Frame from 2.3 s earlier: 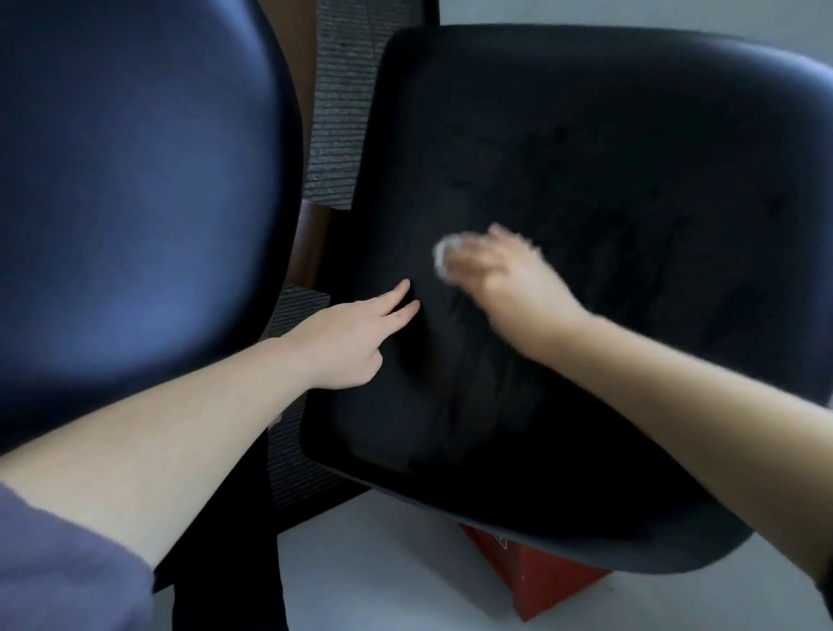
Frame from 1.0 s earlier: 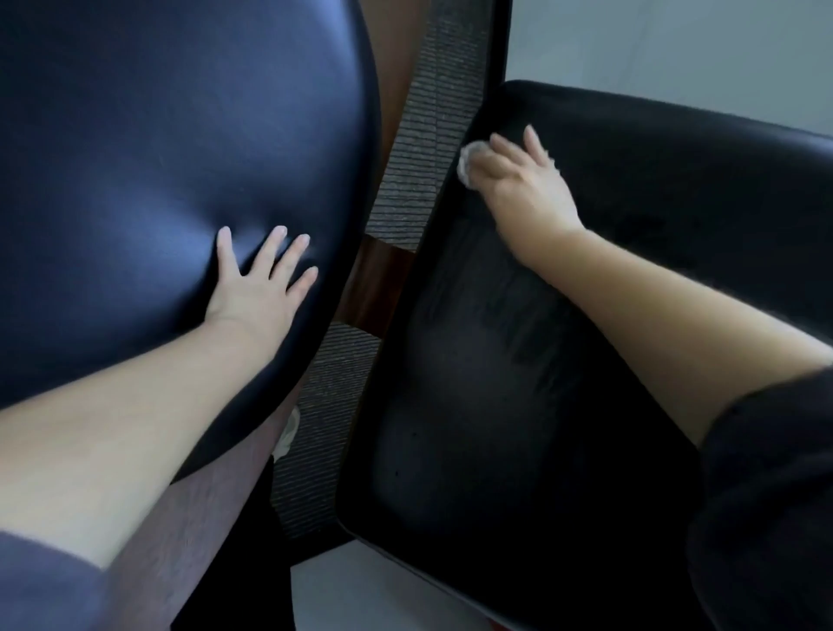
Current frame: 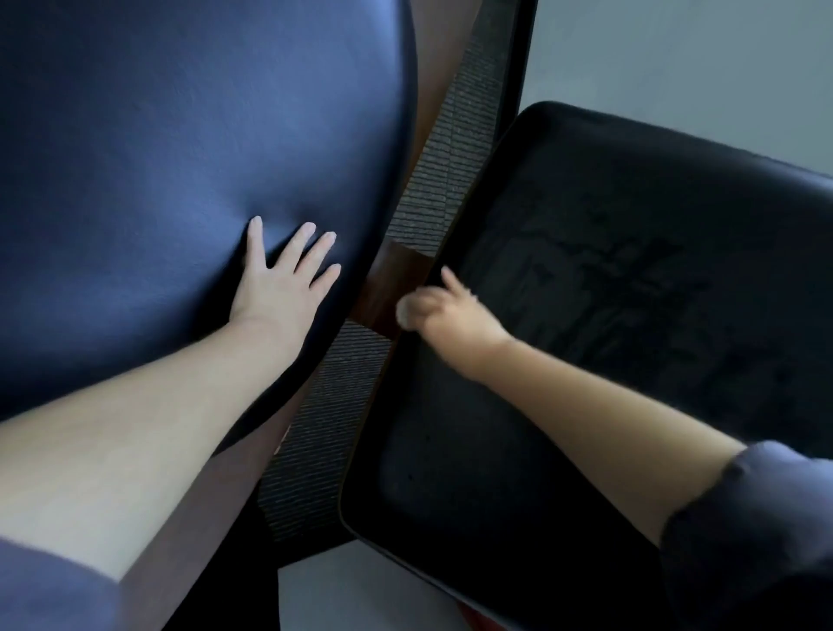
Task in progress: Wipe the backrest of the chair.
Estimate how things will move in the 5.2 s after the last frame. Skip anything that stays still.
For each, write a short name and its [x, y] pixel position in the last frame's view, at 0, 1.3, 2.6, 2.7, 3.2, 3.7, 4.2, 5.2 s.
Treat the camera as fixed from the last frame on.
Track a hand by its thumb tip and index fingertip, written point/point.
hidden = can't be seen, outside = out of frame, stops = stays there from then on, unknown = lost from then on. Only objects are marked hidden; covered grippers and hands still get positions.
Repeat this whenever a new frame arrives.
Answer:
small light gray wiping cloth: [410, 311] [370, 423] [459, 316] [454, 337] [501, 301] [489, 351] [533, 402] [429, 495]
left hand: [288, 326]/[335, 255] [227, 421]/[296, 353] [288, 390]/[328, 318] [286, 398]/[326, 318] [288, 404]/[328, 319] [405, 497]/[429, 388] [404, 501]/[464, 436] [438, 442]/[527, 424]
right hand: [432, 320]/[409, 307] [407, 443]/[373, 425] [452, 380]/[460, 324] [460, 413]/[461, 352] [516, 354]/[509, 313] [496, 414]/[496, 363] [506, 461]/[531, 419] [412, 537]/[420, 498]

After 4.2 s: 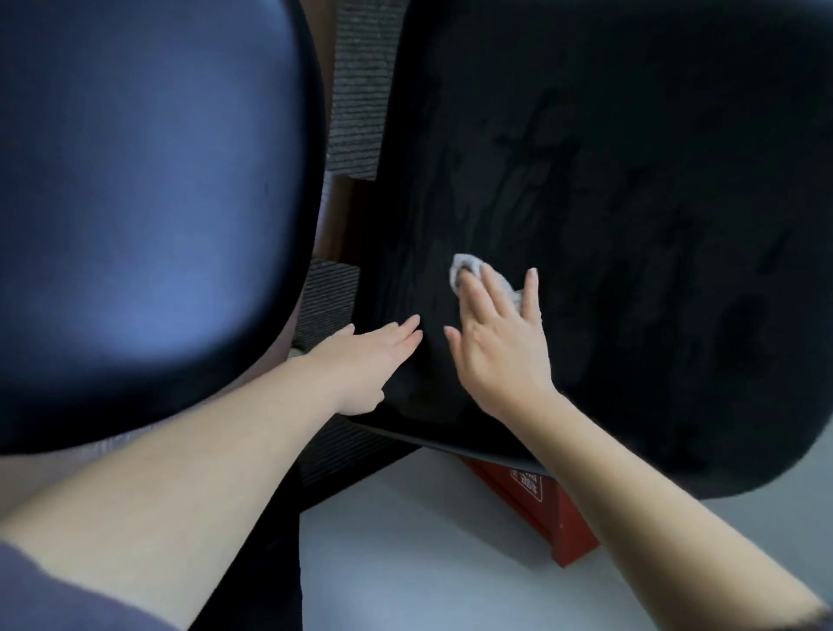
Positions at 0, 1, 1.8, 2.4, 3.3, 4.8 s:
small light gray wiping cloth: [471, 275] [404, 376] [517, 378] [689, 374] [418, 300] [491, 165]
left hand: [379, 382]/[421, 321] [399, 330]/[471, 296] [400, 311]/[474, 297] [441, 278]/[525, 255] [431, 216]/[514, 198] [295, 219]/[345, 142]
right hand: [454, 328]/[478, 292] [394, 409]/[402, 383] [512, 424]/[518, 389] [680, 421]/[689, 387] [405, 333]/[416, 317] [476, 209]/[495, 181]

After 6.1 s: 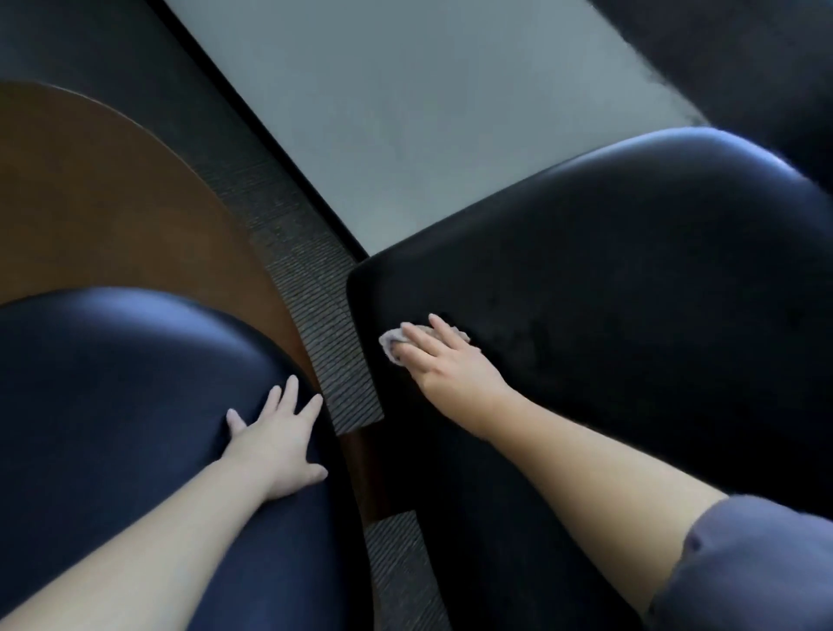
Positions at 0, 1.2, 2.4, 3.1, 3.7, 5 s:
small light gray wiping cloth: [405, 341] outside [735, 250] outside outside outside
left hand: [329, 465]/[319, 388] outside [719, 238]/[718, 217] [815, 285]/outside outside [770, 358]/outside
right hand: [435, 369]/[437, 366] outside outside outside outside outside

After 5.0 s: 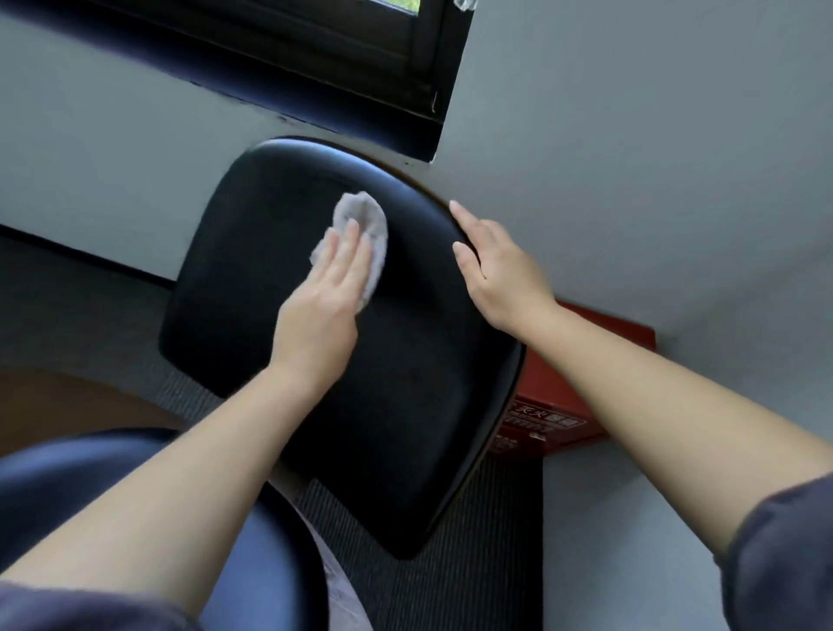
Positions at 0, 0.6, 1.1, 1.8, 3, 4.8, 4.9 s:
small light gray wiping cloth: [358, 237] [372, 212] [349, 197] [446, 313] [326, 330] hidden [321, 463]
left hand: [329, 295]/[362, 241] [337, 250]/[365, 212] [346, 249]/[353, 194] [422, 341]/[444, 306] [315, 356]/[329, 322] unknown
right hand: [463, 243]/[458, 202] [462, 245]/[458, 208] [464, 244]/[461, 211] [474, 244]/[460, 212] [366, 312]/[345, 260] [378, 390]/[353, 354] [379, 393]/[351, 354]

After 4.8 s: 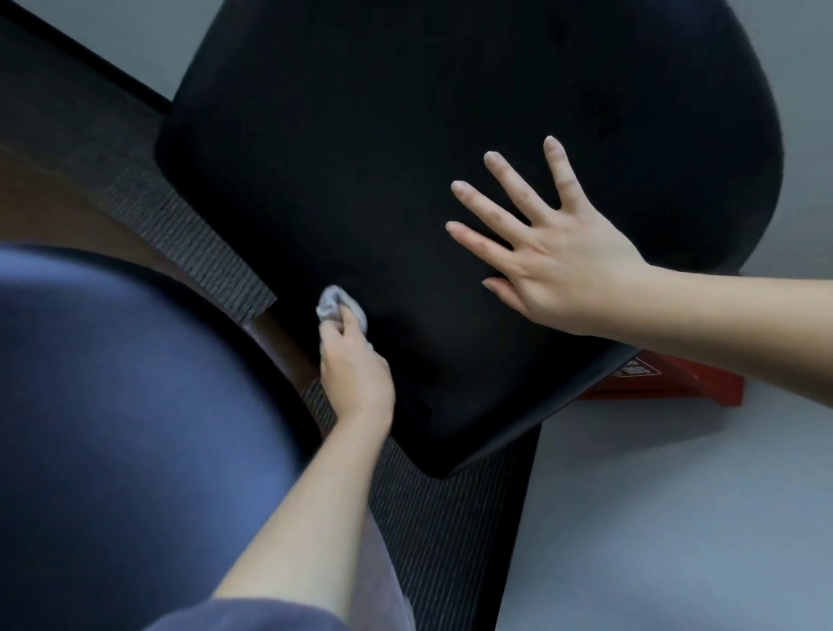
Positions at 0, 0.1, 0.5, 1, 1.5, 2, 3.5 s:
small light gray wiping cloth: hidden [357, 353] [428, 388] [421, 477] [471, 432] outside hidden
right hand: [484, 271]/[459, 214] [484, 275]/[457, 214] [494, 295]/[465, 244] [582, 409]/[555, 360] [643, 448]/[623, 374] outside outside

